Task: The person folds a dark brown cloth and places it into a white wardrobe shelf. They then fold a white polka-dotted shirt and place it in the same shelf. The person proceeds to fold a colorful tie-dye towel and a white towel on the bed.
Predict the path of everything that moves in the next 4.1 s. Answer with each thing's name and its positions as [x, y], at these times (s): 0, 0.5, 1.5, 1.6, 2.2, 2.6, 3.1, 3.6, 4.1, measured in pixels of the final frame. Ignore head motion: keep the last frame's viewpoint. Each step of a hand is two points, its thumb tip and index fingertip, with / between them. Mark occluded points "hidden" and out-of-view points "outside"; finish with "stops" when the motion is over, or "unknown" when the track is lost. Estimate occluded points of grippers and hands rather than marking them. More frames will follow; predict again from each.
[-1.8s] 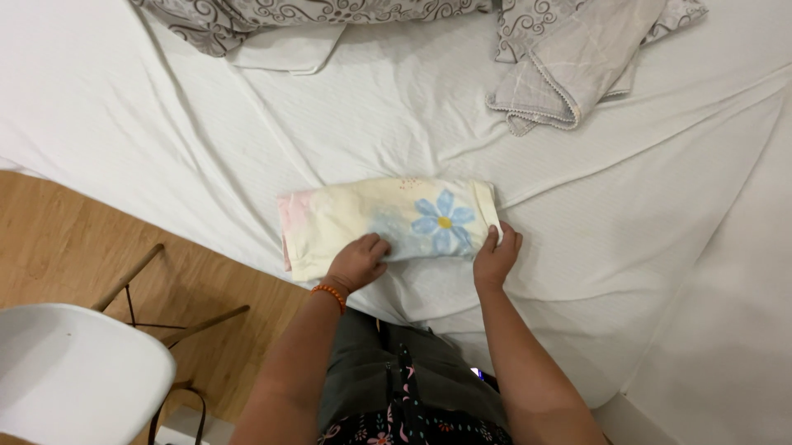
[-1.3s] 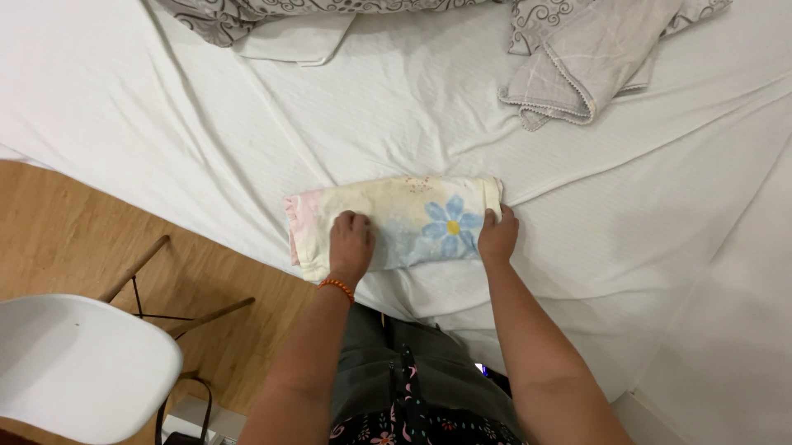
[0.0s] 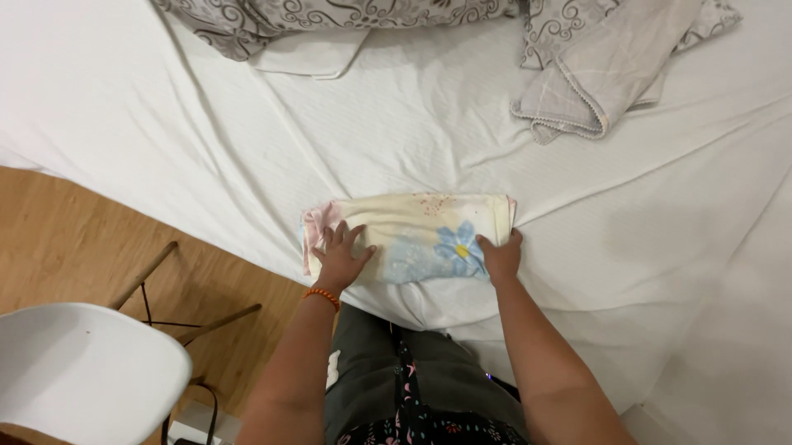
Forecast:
pastel floral tie-dye towel: [408, 239] [428, 205] [449, 170] [445, 173] [446, 173] [445, 181] [432, 176] [416, 146] [411, 146]
left hand: [377, 254]/[364, 228] [380, 221]/[368, 204] [363, 235]/[345, 235] [369, 234]/[353, 235] [372, 224]/[372, 229] [363, 235]/[362, 240] [343, 174]/[359, 164] [376, 229]/[348, 239] [377, 238]/[372, 237]
right hand: [478, 236]/[512, 229] [496, 176]/[485, 165] [449, 233]/[446, 218] [454, 232]/[453, 217] [423, 224]/[420, 225] [424, 238]/[422, 240] [433, 170]/[440, 151] [454, 219]/[475, 213] [480, 174]/[479, 166]

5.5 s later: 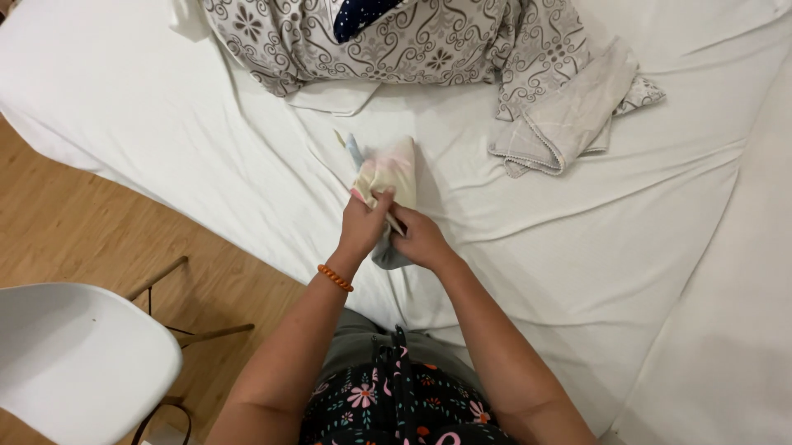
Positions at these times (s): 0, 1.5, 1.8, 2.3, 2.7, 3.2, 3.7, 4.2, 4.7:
pastel floral tie-dye towel: [386, 192] [405, 200] [404, 199] [424, 199] [571, 184] [567, 269] stops
off-white towel with trimmed edge: [567, 114] [567, 114] [567, 114] [567, 114] [567, 114] [567, 114] [567, 114] [567, 114] [491, 160]
left hand: [381, 186]/[382, 187] [353, 269]/[348, 260] [372, 245]/[355, 240] [388, 214]/[395, 218] [568, 151]/[568, 153] [477, 297]/[468, 272] [485, 241]/[500, 208] [469, 189]/[476, 158] [459, 182]/[442, 188]
right hand: [392, 237]/[379, 204] [445, 279]/[442, 269] [431, 246]/[444, 238] [456, 234]/[444, 227] [617, 218]/[610, 200] [550, 334]/[576, 339] [501, 234]/[508, 215] [520, 179]/[531, 164] [434, 207]/[432, 201]

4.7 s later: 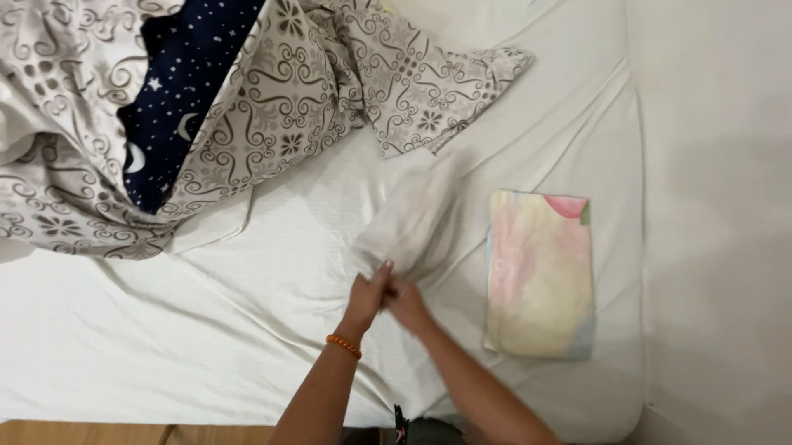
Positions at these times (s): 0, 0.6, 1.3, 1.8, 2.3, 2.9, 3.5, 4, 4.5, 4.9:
off-white towel with trimmed edge: [408, 222] [316, 421] outside outside outside outside [346, 378] [294, 335] [348, 313] [344, 329]
left hand: [388, 263]/[377, 269] [294, 414]/[302, 391] outside outside outside outside [232, 397]/[208, 367] outside [278, 420]/[280, 396] outside
right hand: [379, 294]/[374, 288] [329, 407]/[308, 360] outside outside outside outside [473, 388]/[477, 382] [614, 401]/[598, 366] [498, 393]/[493, 384] [490, 387]/[487, 391]

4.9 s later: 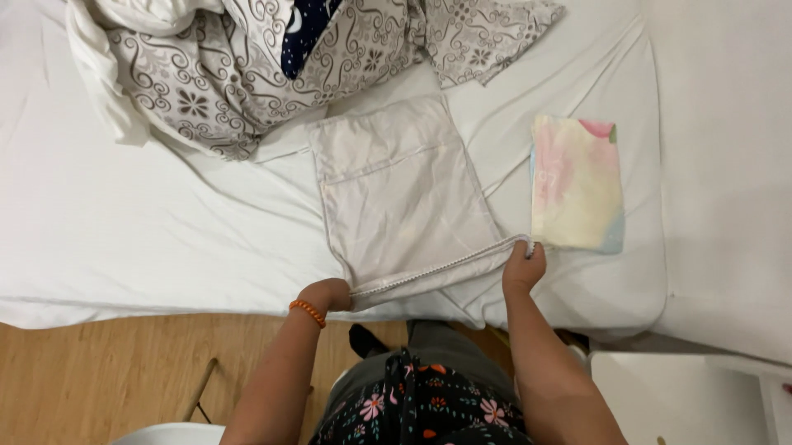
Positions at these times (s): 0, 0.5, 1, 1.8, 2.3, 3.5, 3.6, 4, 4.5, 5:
off-white towel with trimmed edge: [402, 204] [399, 186] [383, 156] [376, 166] [383, 156] [401, 131] [398, 132] [415, 192] [404, 191] [400, 170]
left hand: [348, 303]/[339, 303] [330, 227]/[329, 222] [304, 150]/[305, 149] [321, 172]/[289, 172] [322, 184]/[318, 204] [262, 132]/[268, 123] [278, 159]/[280, 150] [350, 275]/[329, 256] [426, 234]/[423, 211] [444, 212]/[452, 187]
right hand: [522, 241]/[519, 248] [494, 178]/[495, 192] [468, 113]/[467, 122] [453, 141]/[464, 136] [466, 172]/[468, 178] [550, 112]/[543, 104] [544, 133]/[543, 125] [500, 254]/[510, 251] [496, 226]/[503, 218] [457, 196]/[452, 200]

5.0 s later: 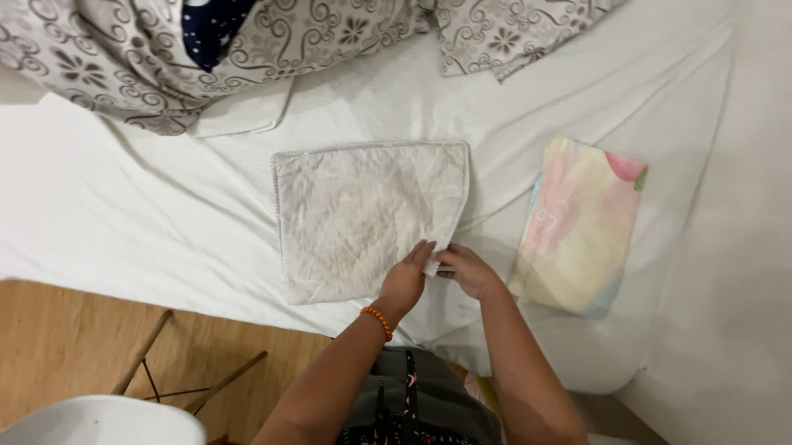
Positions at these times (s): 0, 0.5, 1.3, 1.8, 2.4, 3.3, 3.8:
off-white towel with trimmed edge: [369, 219] [350, 226] [306, 231] [321, 227] [395, 259] [695, 126] [617, 194]
left hand: [416, 272]/[431, 242] [390, 287]/[392, 259] [276, 306]/[256, 299] [299, 290]/[304, 292] [333, 279]/[350, 272] [624, 172]/[622, 144] [578, 253]/[565, 251]
right hand: [436, 252]/[432, 248] [432, 179]/[434, 170] [298, 220]/[303, 191] [363, 282]/[371, 275] [457, 281]/[450, 264] [752, 208]/[756, 182] [675, 261]/[676, 254]

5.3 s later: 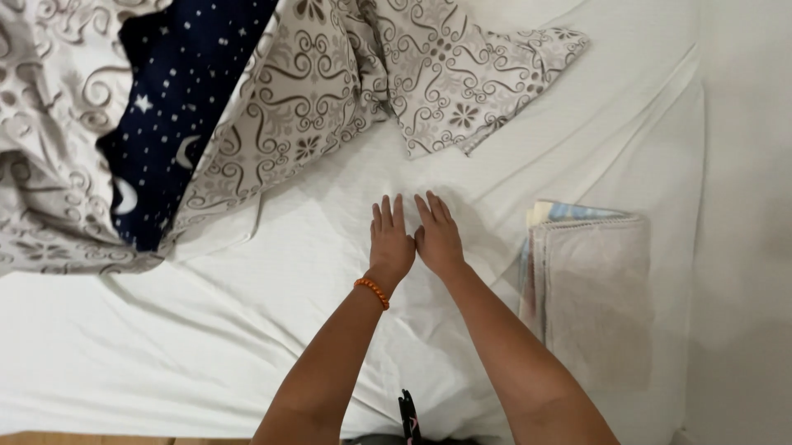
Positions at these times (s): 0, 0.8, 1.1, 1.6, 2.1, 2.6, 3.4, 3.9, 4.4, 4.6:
gray scroll-patterned pillowcase: [470, 84] [452, 142] [432, 221] [441, 285] [408, 349] [344, 398] [304, 306] [320, 303] [320, 319] [352, 322]
left hand: [404, 241]/[396, 198] [407, 221]/[392, 215] [398, 309]/[398, 317] [436, 423]/[424, 418] outside outside outside outside outside outside
right hand: [423, 230]/[418, 198] [415, 282]/[406, 261] [427, 381]/[415, 370] [409, 436]/[431, 379] outside outside [529, 415]/[501, 376] outside outside [346, 440]/[333, 424]

